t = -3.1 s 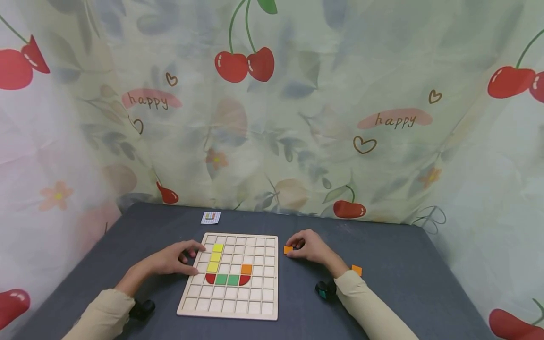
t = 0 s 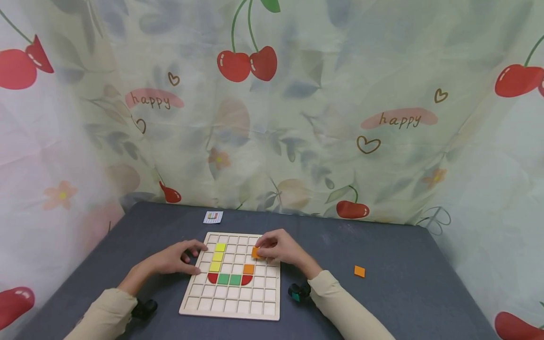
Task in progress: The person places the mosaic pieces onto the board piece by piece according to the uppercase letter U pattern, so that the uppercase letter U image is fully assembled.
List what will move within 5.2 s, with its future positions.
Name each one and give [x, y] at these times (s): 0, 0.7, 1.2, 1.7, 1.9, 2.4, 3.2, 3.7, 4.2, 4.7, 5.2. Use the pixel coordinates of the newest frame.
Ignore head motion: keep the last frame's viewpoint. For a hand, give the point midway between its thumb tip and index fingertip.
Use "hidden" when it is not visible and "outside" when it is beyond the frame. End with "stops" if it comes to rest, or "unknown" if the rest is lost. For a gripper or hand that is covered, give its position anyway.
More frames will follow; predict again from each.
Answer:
right hand: [257, 247] [251, 250] [250, 253] [250, 253] [251, 253] [255, 251] [285, 248] [304, 249] [328, 252] [347, 255] [354, 262]

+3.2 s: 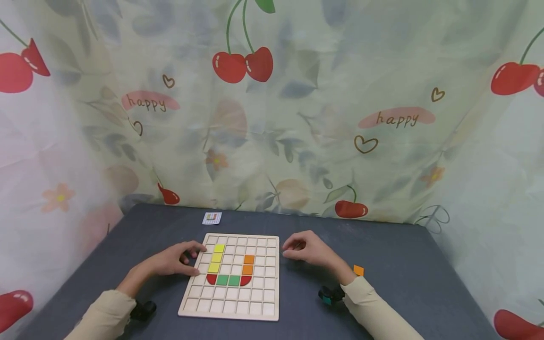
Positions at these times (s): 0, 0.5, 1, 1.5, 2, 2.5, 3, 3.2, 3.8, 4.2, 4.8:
orange square mosaic tile: [359, 270] [359, 270] [359, 270] [359, 270] [358, 271] [357, 270] [357, 269] [356, 269] [346, 262] [332, 257] [312, 254]
right hand: [283, 249] [302, 250] [327, 252] [346, 255] [353, 262] [351, 265] [351, 265] [350, 264] [341, 258] [328, 253] [309, 249]

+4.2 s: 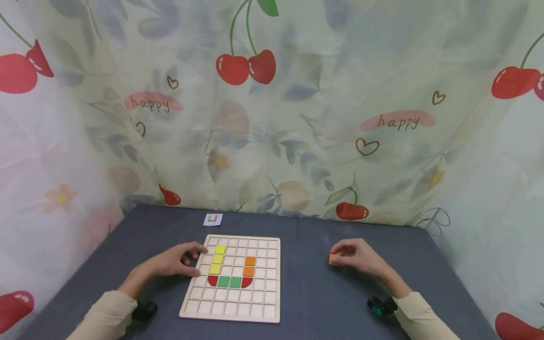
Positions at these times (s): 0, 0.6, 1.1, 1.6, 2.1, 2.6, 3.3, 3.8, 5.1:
orange square mosaic tile: [333, 259] [313, 256] [297, 254] [282, 253] [268, 252] [257, 249] [252, 249] stops
right hand: [329, 254] [310, 251] [295, 249] [281, 248] [268, 246] [258, 243] [252, 243] stops

